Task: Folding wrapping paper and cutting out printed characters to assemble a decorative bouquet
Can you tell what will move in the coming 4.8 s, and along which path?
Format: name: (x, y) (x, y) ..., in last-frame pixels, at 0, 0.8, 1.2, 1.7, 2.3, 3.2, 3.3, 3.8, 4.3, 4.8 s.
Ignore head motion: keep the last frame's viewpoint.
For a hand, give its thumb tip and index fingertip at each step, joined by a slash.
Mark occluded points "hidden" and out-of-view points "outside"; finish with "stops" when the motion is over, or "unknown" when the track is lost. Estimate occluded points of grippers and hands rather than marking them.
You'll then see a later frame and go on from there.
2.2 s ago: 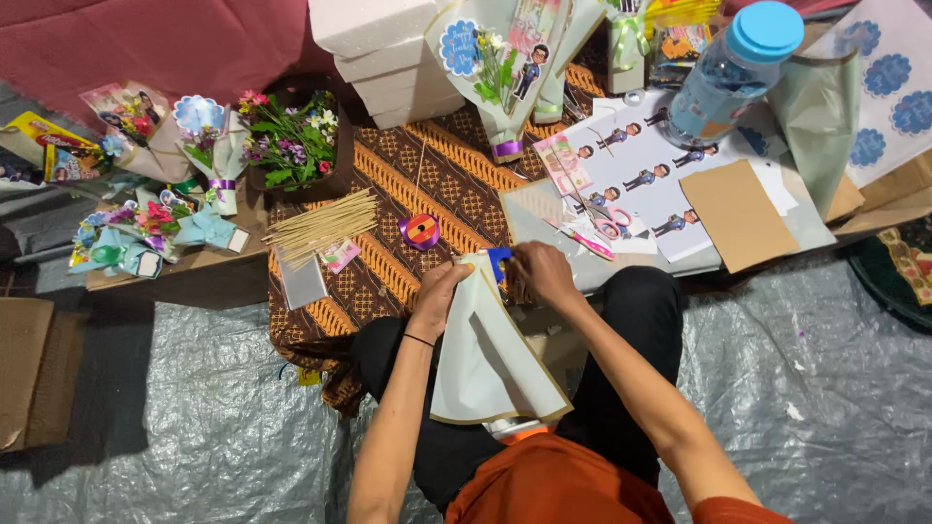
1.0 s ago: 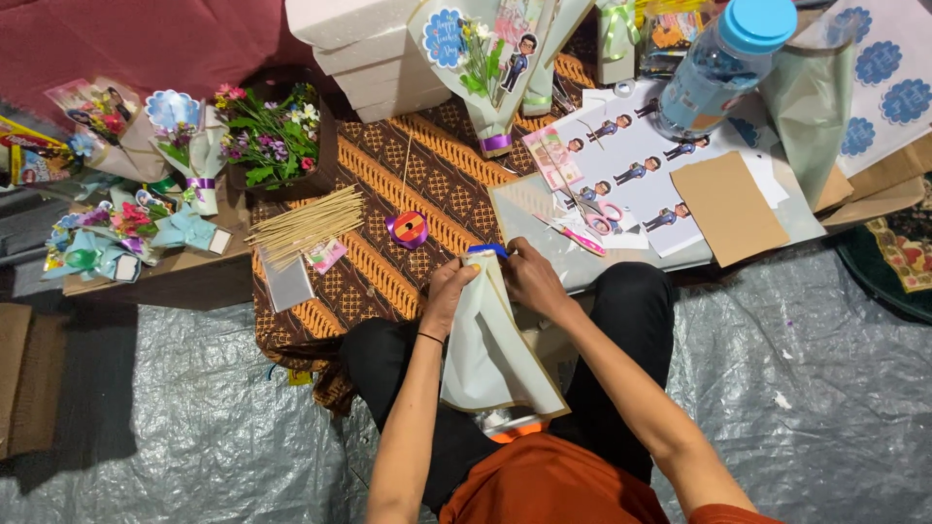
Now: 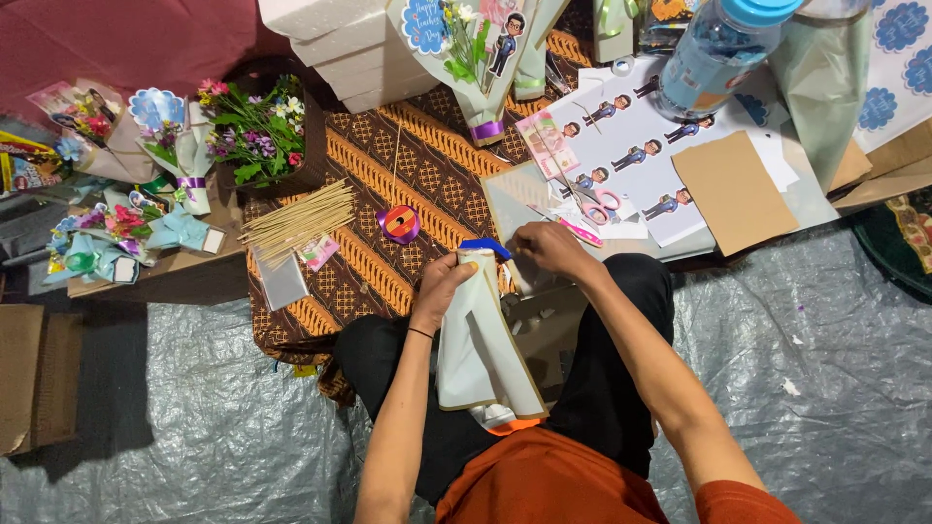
left hand: (475, 269)/(475, 262) (485, 265)/(484, 256) (487, 264)/(486, 255) (487, 266)/(485, 258) (486, 268)/(485, 261) (477, 272)/(480, 266) (477, 272)/(480, 267) (453, 264)/(464, 265) (457, 266)/(461, 266) (461, 267)/(465, 263)
right hand: (522, 252)/(519, 245) (515, 249)/(503, 188) (499, 262)/(491, 197) (498, 260)/(493, 202) (497, 258)/(495, 205) (493, 258)/(491, 240) (495, 260)/(493, 245) (530, 240)/(523, 234) (519, 275)/(506, 261) (501, 268)/(499, 260)

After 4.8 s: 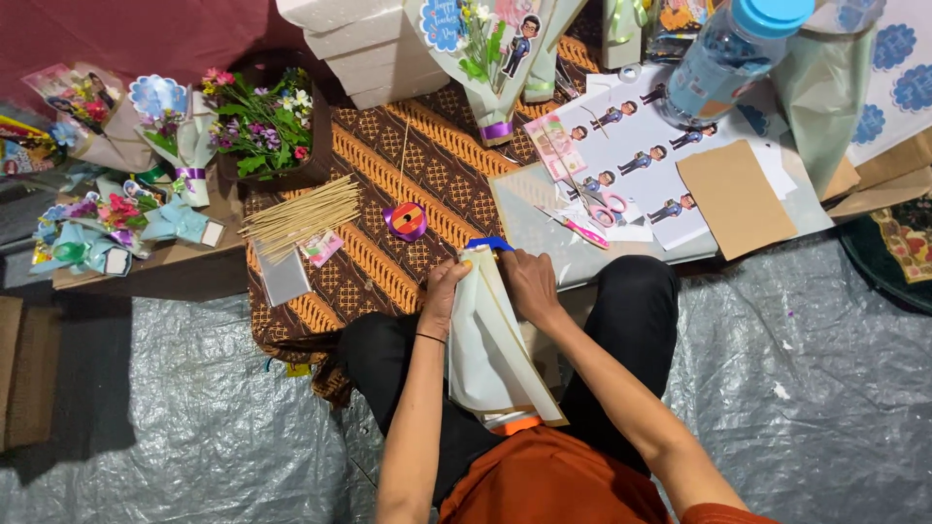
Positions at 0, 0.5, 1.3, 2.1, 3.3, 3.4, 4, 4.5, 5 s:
pale gold-edged wrapping paper cone: (491, 346) (487, 343) (488, 346) (499, 343) (505, 334) (504, 334) (504, 334) (511, 342) (505, 352)
left hand: (467, 267)/(470, 264) (474, 266)/(476, 265) (480, 270)/(481, 265) (501, 272)/(498, 265) (505, 269)/(497, 265) (507, 267)/(498, 259) (501, 263)/(496, 266) (502, 267)/(502, 259) (486, 258)/(488, 267)
right hand: (505, 269)/(502, 261) (502, 278)/(511, 272) (528, 256)/(510, 248) (500, 268)/(482, 214) (504, 259)/(508, 214) (503, 258)/(509, 216) (502, 255)/(518, 223) (500, 251)/(507, 222) (493, 245)/(496, 226)

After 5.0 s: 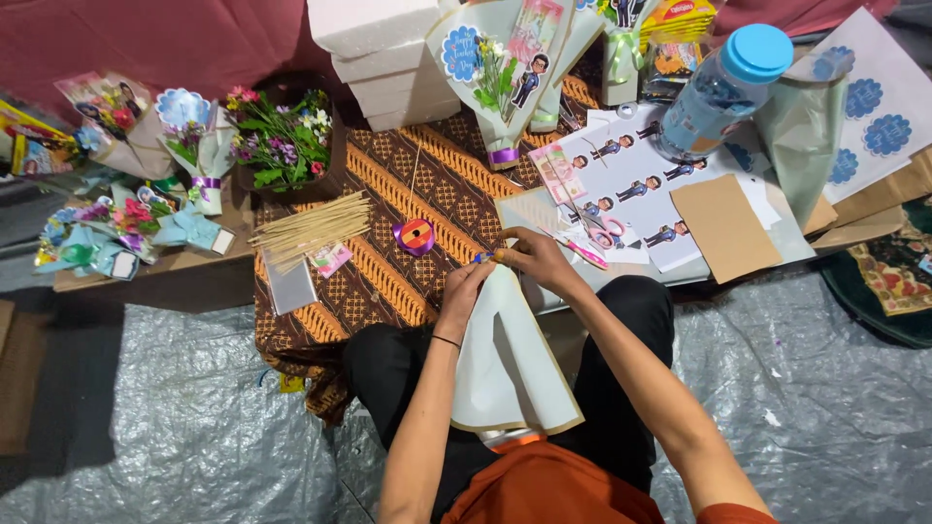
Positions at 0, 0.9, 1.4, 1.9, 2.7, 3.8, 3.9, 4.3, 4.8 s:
pale gold-edged wrapping paper cone: (505, 358) (519, 297) (531, 287) (527, 267) (500, 271) (490, 257) (488, 261) (489, 272) (490, 254)
left hand: (491, 267)/(492, 276) (455, 298)/(456, 293) (482, 279)/(469, 254) (461, 266)/(439, 243) (519, 267)/(532, 264) (454, 259)/(436, 246) (451, 253)/(434, 250) (444, 262)/(432, 246) (469, 267)/(474, 266)
right hand: (498, 254)/(500, 239) (588, 218)/(582, 225) (605, 219)/(599, 229) (616, 217)/(611, 217) (578, 230)/(577, 216) (581, 238)/(578, 225) stops

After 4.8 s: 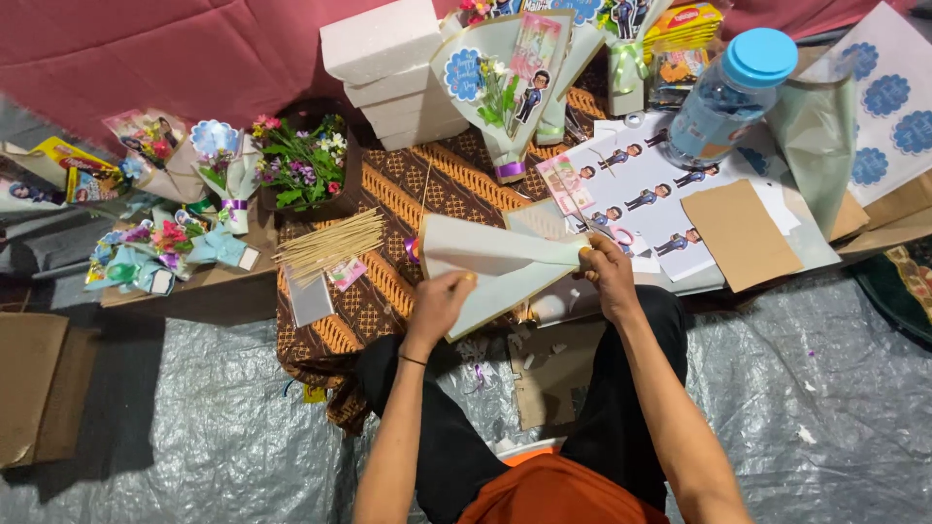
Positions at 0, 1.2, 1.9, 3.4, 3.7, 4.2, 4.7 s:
pale gold-edged wrapping paper cone: (492, 268) (486, 301) (501, 238) (511, 219) (483, 210) (456, 201) (326, 200)
left hand: (470, 281)/(477, 280) (509, 290)/(515, 292) (461, 261)/(466, 247) (515, 306)/(504, 297) (499, 299)/(480, 280) (476, 285)/(469, 268) (391, 269)/(382, 258)
right hand: (582, 251)/(582, 241) (567, 263)/(564, 248) (591, 250)/(588, 244) (568, 172)/(568, 169) (562, 139)/(561, 140) (528, 128)/(531, 129) (486, 268)/(482, 256)

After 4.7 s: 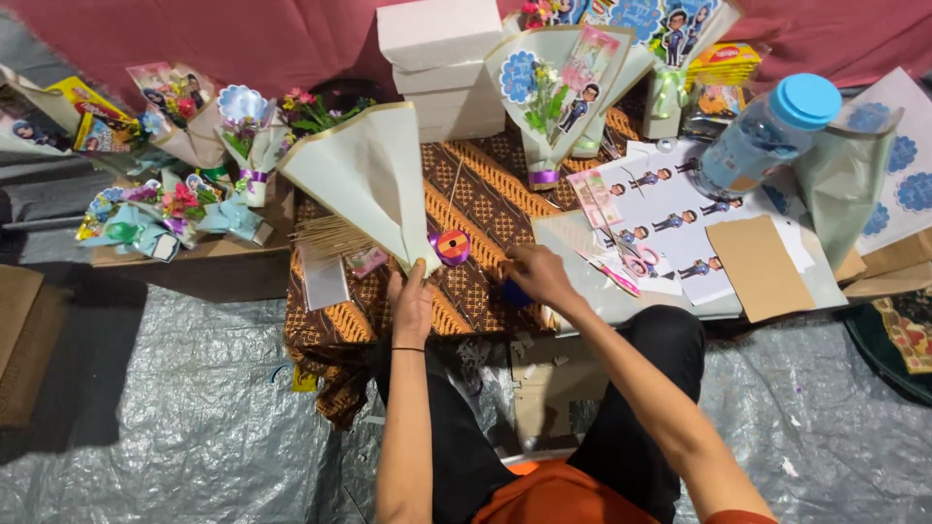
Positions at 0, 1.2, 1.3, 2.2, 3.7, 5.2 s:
pale gold-edged wrapping paper cone: (370, 179) (440, 189) (449, 189) (451, 179) (485, 190) (507, 185)
purple ribbon spool with orange core: (451, 246) (484, 274) (486, 274) (517, 258) hidden hidden
left hand: (426, 257)/(413, 246) (467, 255)/(443, 258) (468, 260)/(444, 261) (464, 268)/(461, 252) (472, 276)/(468, 261) (524, 276)/(517, 268)
right hand: (510, 270)/(507, 257) (489, 289)/(478, 263) (488, 292)/(478, 265) (495, 271)/(500, 253) (495, 277)/(497, 245) (537, 285)/(548, 266)

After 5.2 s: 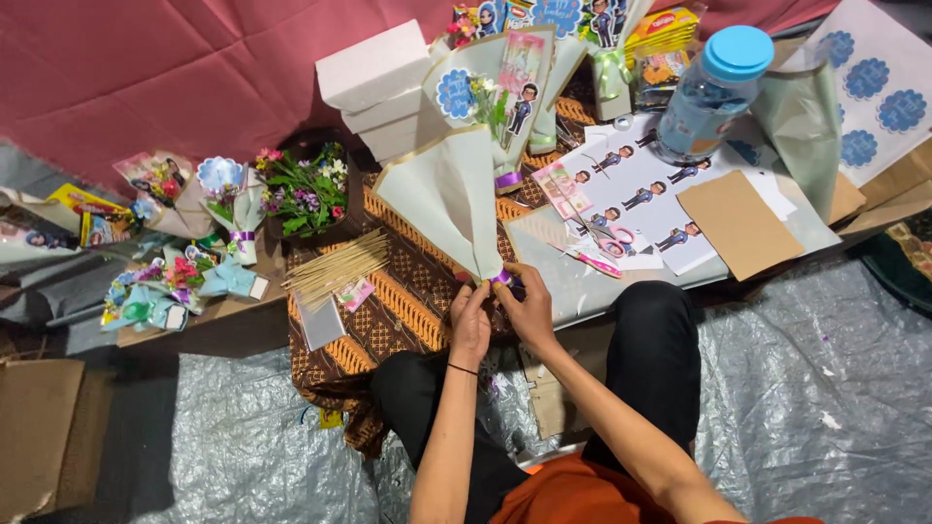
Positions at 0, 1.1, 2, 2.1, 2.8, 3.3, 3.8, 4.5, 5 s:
pale gold-edged wrapping paper cone: (450, 198) (467, 180) (454, 188) (454, 188) (443, 203) (429, 211) (408, 217) (415, 190) (388, 240)
left hand: (486, 280)/(481, 273) (522, 266)/(511, 264) (508, 263)/(492, 270) (507, 263)/(496, 268) (495, 263)/(489, 269) (496, 259)/(490, 269) (491, 263)/(486, 269) (483, 270)/(466, 251) (453, 286)/(437, 283)
right hand: (497, 286)/(505, 266) (523, 266)/(535, 244) (516, 262)/(532, 237) (515, 262)/(531, 235) (503, 260)/(515, 236) (492, 267)/(499, 245) (498, 261)/(502, 241) (480, 276)/(495, 248) (448, 298)/(450, 281)

